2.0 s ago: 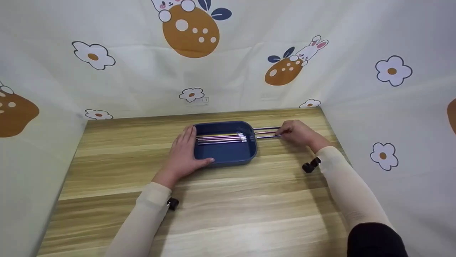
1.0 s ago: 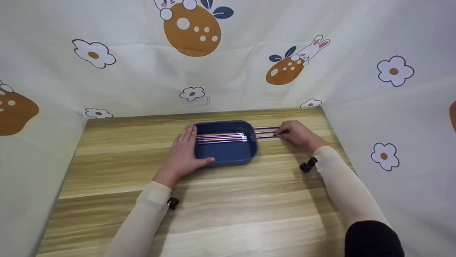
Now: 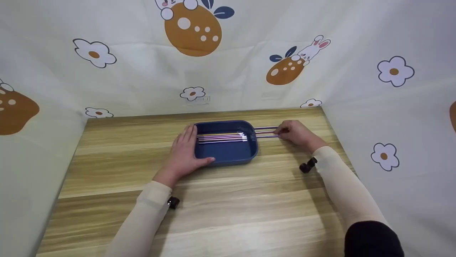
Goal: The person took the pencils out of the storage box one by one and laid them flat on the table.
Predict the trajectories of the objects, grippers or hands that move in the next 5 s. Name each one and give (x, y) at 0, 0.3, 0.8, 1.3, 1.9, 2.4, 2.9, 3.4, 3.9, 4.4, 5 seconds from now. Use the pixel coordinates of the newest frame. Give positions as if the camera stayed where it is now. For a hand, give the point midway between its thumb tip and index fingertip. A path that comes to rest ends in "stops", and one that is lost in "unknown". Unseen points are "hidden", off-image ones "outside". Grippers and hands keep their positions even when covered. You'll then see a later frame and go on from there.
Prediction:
right hand: (275, 137) (271, 133) (251, 128) (225, 137) (216, 145) (216, 146) (217, 147) (217, 148) (217, 148) (216, 146) (224, 143)

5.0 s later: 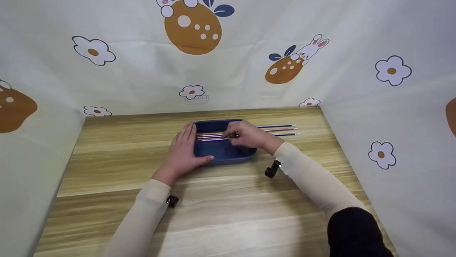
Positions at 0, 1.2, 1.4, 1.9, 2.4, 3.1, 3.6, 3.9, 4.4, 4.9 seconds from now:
blue striped pencil: (227, 139) (260, 133) (265, 132) (275, 132) (283, 131) (283, 132) (279, 135) (278, 138) stops
right hand: (223, 142) (256, 136) (261, 135) (271, 135) (278, 134) (280, 134) (277, 138) (276, 140) stops

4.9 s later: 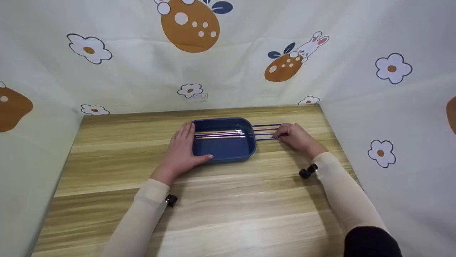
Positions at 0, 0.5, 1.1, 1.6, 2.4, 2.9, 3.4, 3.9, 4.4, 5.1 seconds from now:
right hand: (273, 140) (272, 140) (270, 139) (260, 132) (220, 138) (215, 140) stops

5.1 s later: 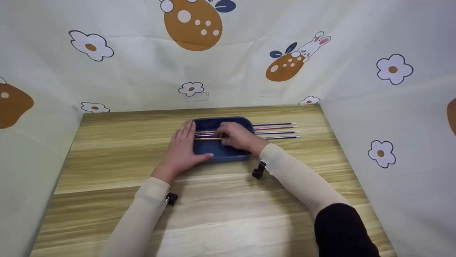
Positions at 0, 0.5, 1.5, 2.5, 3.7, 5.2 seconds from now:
yellow striped pencil: (220, 138) (222, 138) (236, 137) (258, 133) (281, 132) (282, 138)
right hand: (216, 141) (217, 141) (232, 139) (253, 136) (275, 135) (279, 141)

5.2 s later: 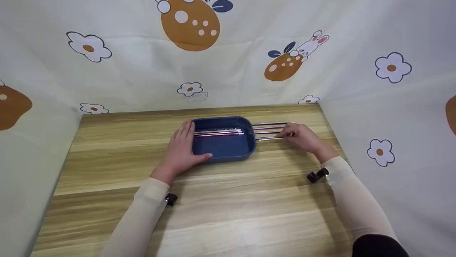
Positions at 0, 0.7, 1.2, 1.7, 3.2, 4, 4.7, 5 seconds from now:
right hand: (278, 140) (276, 144) (274, 144) (274, 144) (255, 128) (223, 136) (217, 140) (216, 140)

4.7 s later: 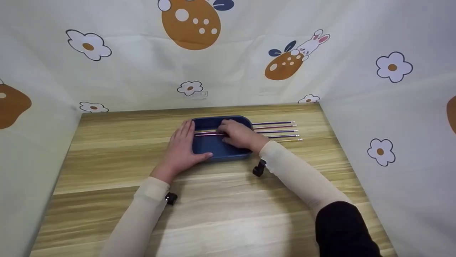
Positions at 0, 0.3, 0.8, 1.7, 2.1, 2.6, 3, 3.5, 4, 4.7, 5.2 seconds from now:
red striped pencil: (215, 135) (215, 135) (218, 135) (219, 138) (219, 138) (219, 140) (220, 139) (223, 138) (229, 137) (244, 134) (255, 133)
right hand: (217, 139) (217, 139) (216, 139) (216, 141) (216, 141) (216, 143) (218, 142) (222, 141) (228, 140) (243, 137) (254, 135)

